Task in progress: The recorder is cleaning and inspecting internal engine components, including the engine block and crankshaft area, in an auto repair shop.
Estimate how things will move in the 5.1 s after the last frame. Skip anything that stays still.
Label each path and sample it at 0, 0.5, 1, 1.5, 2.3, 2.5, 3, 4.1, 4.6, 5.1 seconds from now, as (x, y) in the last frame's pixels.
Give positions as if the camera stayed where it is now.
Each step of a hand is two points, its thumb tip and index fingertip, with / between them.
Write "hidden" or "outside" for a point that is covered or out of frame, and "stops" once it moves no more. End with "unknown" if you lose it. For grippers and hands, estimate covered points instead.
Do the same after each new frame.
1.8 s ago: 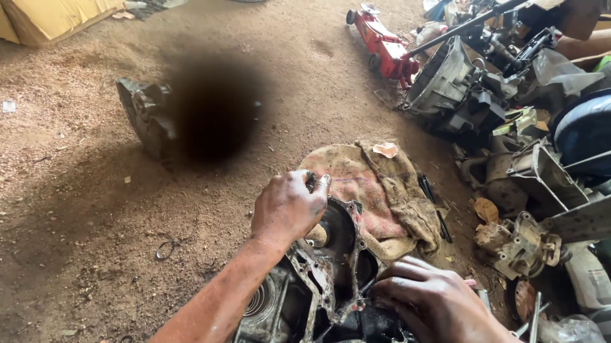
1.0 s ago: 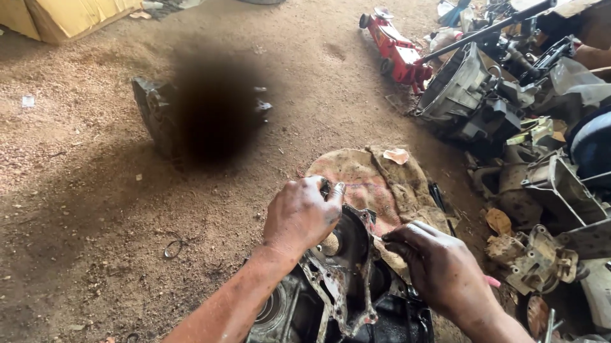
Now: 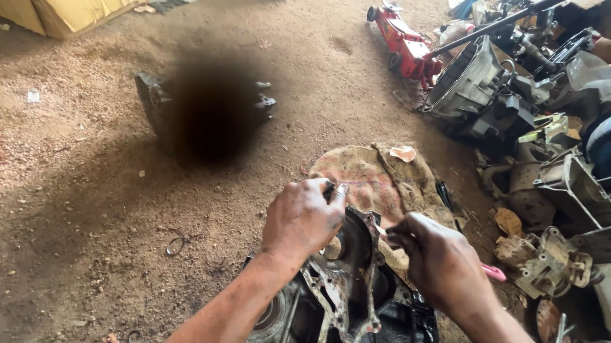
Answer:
pink-handled scraper knife: (440, 253) (442, 264) (431, 247) (432, 247) (433, 246) (429, 250) (425, 234) (414, 246) hidden hidden
left hand: (335, 197)/(327, 201) (337, 195)/(325, 205) (339, 192)/(328, 207) (339, 200)/(326, 204) (326, 202)/(323, 199) (319, 201)/(326, 190) (329, 199)/(320, 211) (322, 187)/(319, 208) (321, 185)/(313, 191) (327, 193)/(320, 188)
right hand: (394, 237)/(405, 236) (402, 248)/(403, 243) (391, 238)/(399, 236) (382, 238)/(390, 231) (396, 240)/(391, 238) (395, 251)/(399, 247) (395, 248)/(389, 234) (403, 242)/(397, 234) unknown

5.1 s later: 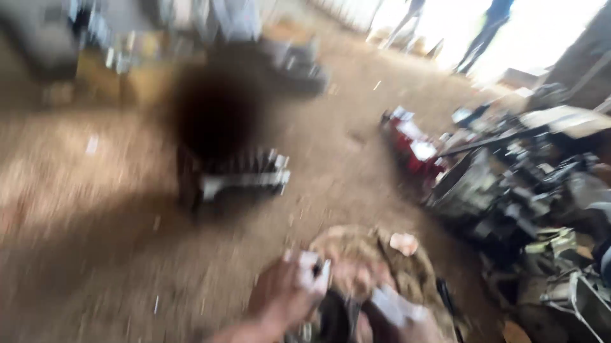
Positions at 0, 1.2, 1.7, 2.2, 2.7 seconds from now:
left hand: (322, 274)/(316, 269) (312, 278)/(301, 300) (315, 276)/(304, 296) (314, 279)/(308, 300) (316, 274)/(303, 301)
right hand: (360, 332)/(365, 323) (363, 321)/(368, 320) (363, 318)/(370, 318) (368, 312)/(369, 310) (370, 320)/(372, 318)

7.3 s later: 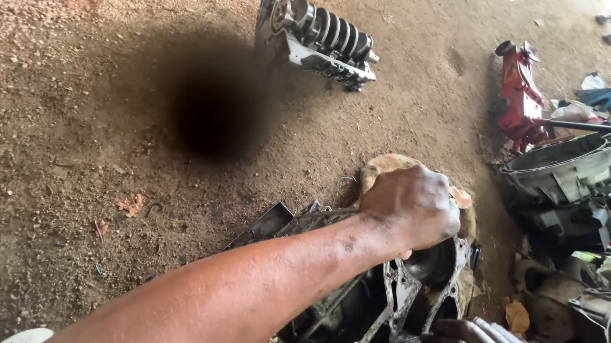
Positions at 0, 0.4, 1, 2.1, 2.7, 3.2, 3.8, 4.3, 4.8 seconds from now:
pink-handled scraper knife: hidden (435, 341) (435, 342) outside outside outside stops
burlap sack with red stain: (420, 195) (420, 195) (420, 195) (420, 195) (420, 195) (420, 195) (420, 195) (480, 272) (475, 272)
left hand: (406, 189)/(390, 202) (422, 192)/(405, 205) (427, 192)/(408, 209) (370, 194)/(362, 178) unknown

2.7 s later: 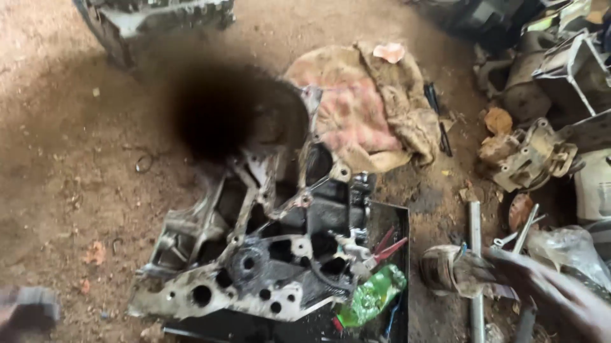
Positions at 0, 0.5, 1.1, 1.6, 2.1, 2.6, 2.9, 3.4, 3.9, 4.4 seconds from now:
pink-handled scraper knife: (341, 261) (312, 265) (312, 265) (312, 265) (312, 265) (312, 265) (312, 265) (312, 265) hidden hidden
burlap sack with red stain: (363, 110) (363, 110) (363, 110) (361, 129) (363, 130) (359, 133) (371, 119) (367, 131) (346, 123) (359, 127)
right hand: (540, 286)/(505, 261) (391, 209)/(397, 197) (403, 137)/(400, 147) (388, 148)/(374, 140) (386, 149)/(375, 145) (383, 160)/(370, 156) (418, 146)/(395, 137) (421, 157)/(388, 151) (351, 142)/(339, 145) (379, 148)/(367, 145)

